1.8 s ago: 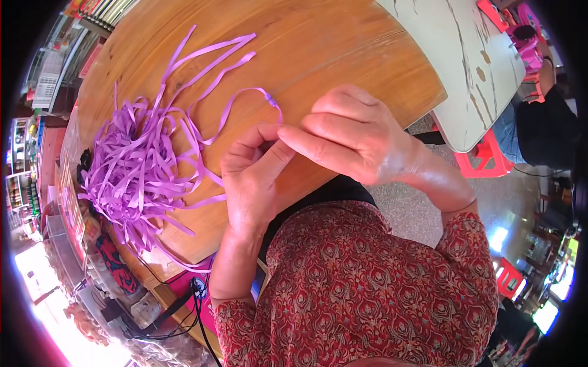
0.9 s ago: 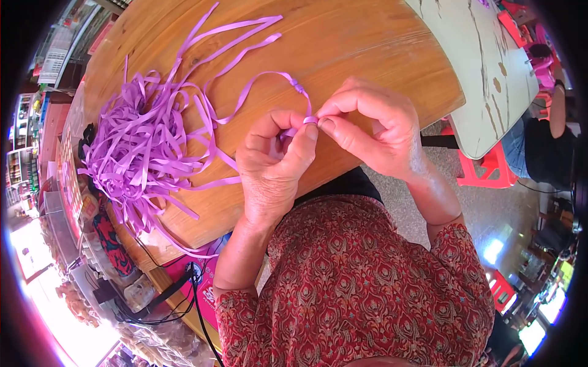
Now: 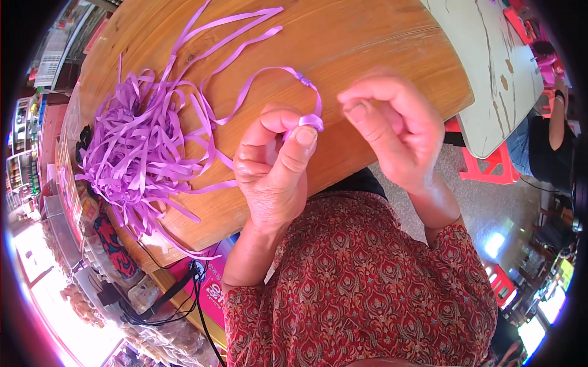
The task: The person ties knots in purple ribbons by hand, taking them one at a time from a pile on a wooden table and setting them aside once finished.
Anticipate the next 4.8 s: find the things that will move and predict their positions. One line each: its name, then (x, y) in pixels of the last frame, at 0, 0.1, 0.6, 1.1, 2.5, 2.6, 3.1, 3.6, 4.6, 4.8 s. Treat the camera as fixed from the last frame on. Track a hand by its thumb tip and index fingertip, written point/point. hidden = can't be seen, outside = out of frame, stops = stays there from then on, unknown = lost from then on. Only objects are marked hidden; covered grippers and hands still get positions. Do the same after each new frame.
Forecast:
purple ribbon with plastic clasp: (301, 78) (301, 76) (303, 74) (300, 74) (307, 74) (305, 75) (307, 77) (304, 84) (361, 176) (377, 130)
left hand: (306, 135)/(301, 124) (301, 129)/(301, 119) (309, 143)/(307, 127) (297, 130)/(301, 120) (334, 143)/(337, 135) (338, 147)/(339, 142) (329, 144)/(330, 142) (331, 164)/(332, 164) (125, 205)/(132, 191) (112, 182)/(123, 169)
right hand: (347, 112)/(340, 103) (345, 115)/(342, 100) (329, 123)/(321, 120) (323, 130)/(318, 115) (365, 149)/(363, 127) (372, 152)/(372, 131) (360, 161)/(358, 121) (365, 174)/(368, 155) (364, 153)/(361, 146) (402, 119)/(392, 110)

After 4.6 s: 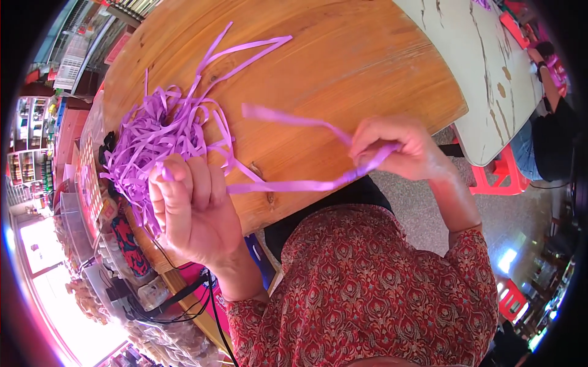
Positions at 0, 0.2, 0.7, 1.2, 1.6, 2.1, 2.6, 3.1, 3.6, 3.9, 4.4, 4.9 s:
purple ribbon with plastic clasp: (354, 174) (367, 138) (337, 130) (344, 127) (341, 144) (333, 136) (335, 135) (342, 133) (346, 153) (344, 148) (345, 149) (348, 163)
left hand: (163, 185)/(170, 174) (148, 171)/(160, 161) (236, 108)/(201, 85) (318, 110)/(317, 103) (313, 104)/(329, 99) (324, 104)/(325, 99) (331, 107)/(331, 103) (338, 107)/(336, 92) (342, 107)/(340, 95) (335, 103)/(334, 96) (327, 103)/(329, 98) (334, 104)/(332, 101)
right hand: (362, 161)/(359, 155) (395, 130)/(386, 123) (404, 119)/(397, 112) (384, 124)/(385, 105) (358, 121)/(355, 99) (396, 81)/(392, 58) (371, 114)/(366, 103) (367, 105)/(352, 89) (353, 104)/(341, 85) (347, 106)/(341, 86) (352, 105)/(336, 87) (353, 84)/(340, 70)

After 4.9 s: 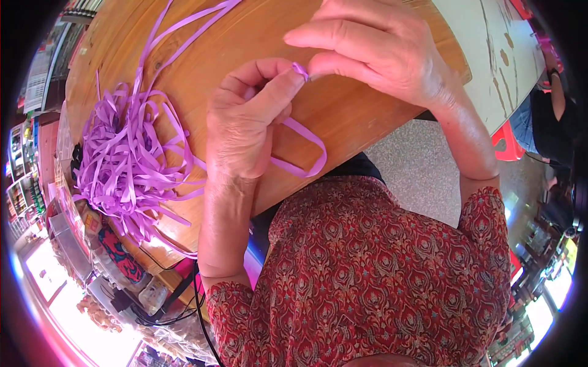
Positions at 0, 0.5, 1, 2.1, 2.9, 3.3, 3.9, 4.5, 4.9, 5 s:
purple ribbon with plastic clasp: (322, 154) (317, 140) (324, 137) (325, 143) (323, 145) (322, 145) (326, 149) (264, 157) (226, 161) (225, 176)
left hand: (295, 78)/(294, 74) (287, 72)/(284, 65) (275, 79)/(277, 64) (286, 80)/(285, 67) (292, 85)/(287, 74) (294, 88)/(293, 78) (294, 84)/(293, 78) (220, 142)/(200, 126) (232, 163)/(221, 151) (227, 168)/(221, 158)
right hand: (319, 48)/(296, 32) (311, 72)/(307, 62) (302, 70)/(295, 64) (315, 75)/(315, 65) (332, 72)/(324, 42) (336, 91)/(328, 64) (332, 100)/(324, 68) (384, 42)/(370, 16) (250, 160)/(225, 140) (249, 167)/(222, 148)

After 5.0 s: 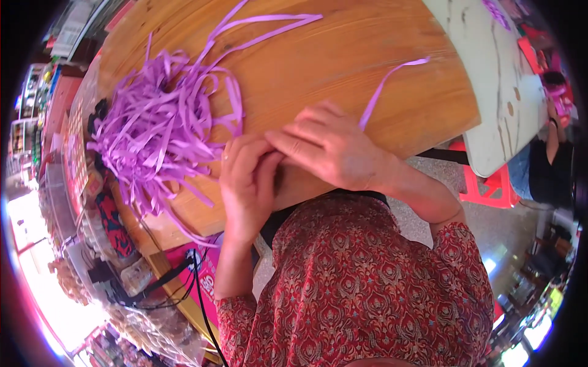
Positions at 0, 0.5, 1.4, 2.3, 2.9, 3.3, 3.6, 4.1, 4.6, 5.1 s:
purple ribbon with plastic clasp: (280, 156) (319, 171) (372, 121) (337, 185) (302, 176) (310, 160) (319, 180) (331, 175) (328, 144) (331, 185)
left hand: (275, 154)/(274, 142) (303, 175)/(297, 163) (155, 173)/(155, 168) (261, 157)/(260, 133) (305, 182)/(310, 167) (314, 167)/(312, 155) (310, 159)/(306, 147) (329, 164)/(318, 125) (290, 161)/(283, 139) (214, 161)/(222, 136)
right hand: (298, 157)/(281, 133) (349, 171)/(342, 154) (524, 119)/(521, 110) (417, 103)/(406, 85) (321, 183)/(307, 149) (323, 166)/(313, 146) (328, 156)/(311, 132) (331, 150)/(321, 91) (336, 178)/(338, 158) (442, 126)/(423, 111)

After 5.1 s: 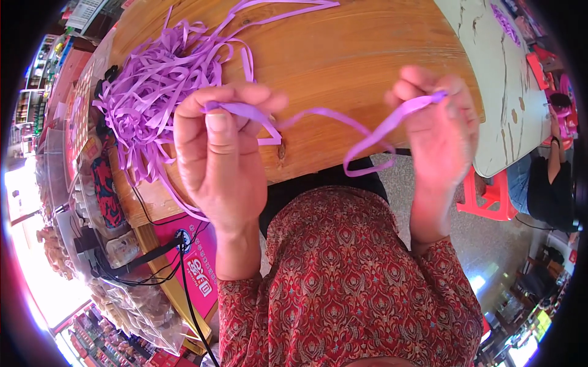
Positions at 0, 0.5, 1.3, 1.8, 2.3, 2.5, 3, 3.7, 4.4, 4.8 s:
purple ribbon with plastic clasp: (345, 120) (322, 144) (334, 134) (335, 124) (340, 126) (341, 127) (344, 130) (352, 131) (355, 132) (348, 111)
left hand: (220, 105)/(232, 81) (319, 156)/(321, 141) (334, 142)/(332, 125) (328, 135)/(327, 121) (330, 136)/(327, 122) (331, 137)/(330, 122) (337, 141)/(337, 126) (346, 144)/(343, 124) (350, 143)/(350, 130) (336, 127)/(334, 118)
right hand: (450, 95)/(432, 82) (346, 148)/(336, 126) (354, 132)/(348, 116) (346, 135)/(339, 113) (352, 132)/(354, 114) (352, 135)/(353, 121) (355, 134)/(356, 122) (361, 137)/(364, 121) (365, 143)/(367, 119) (357, 133)/(354, 100)

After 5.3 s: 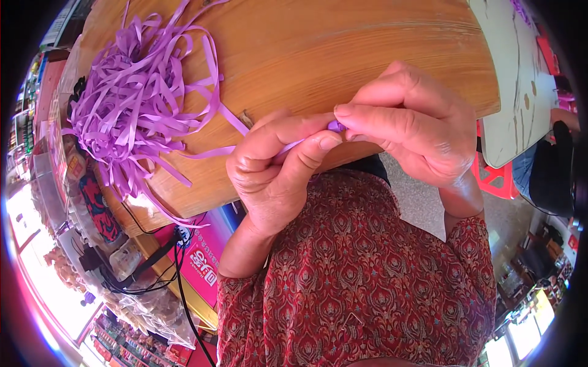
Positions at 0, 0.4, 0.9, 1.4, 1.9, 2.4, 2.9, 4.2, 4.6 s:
purple ribbon with plastic clasp: (336, 126) (347, 142) (332, 120) (331, 127) (334, 129) (317, 91) (334, 101) (362, 154) (367, 179)
left hand: (329, 136)/(324, 122) (338, 146)/(337, 128) (326, 135)/(319, 116) (325, 137)/(317, 116) (332, 143)/(328, 133) (304, 98)/(303, 98) (324, 119)/(317, 92) (355, 167)/(349, 146) (345, 182)/(351, 160)
right hand: (355, 142)/(345, 109) (367, 153)/(354, 124) (351, 136)/(343, 98) (357, 141)/(348, 109) (366, 144)/(357, 120) (341, 112)/(324, 72) (351, 109)/(338, 71) (365, 173)/(373, 138) (368, 180)/(377, 169)

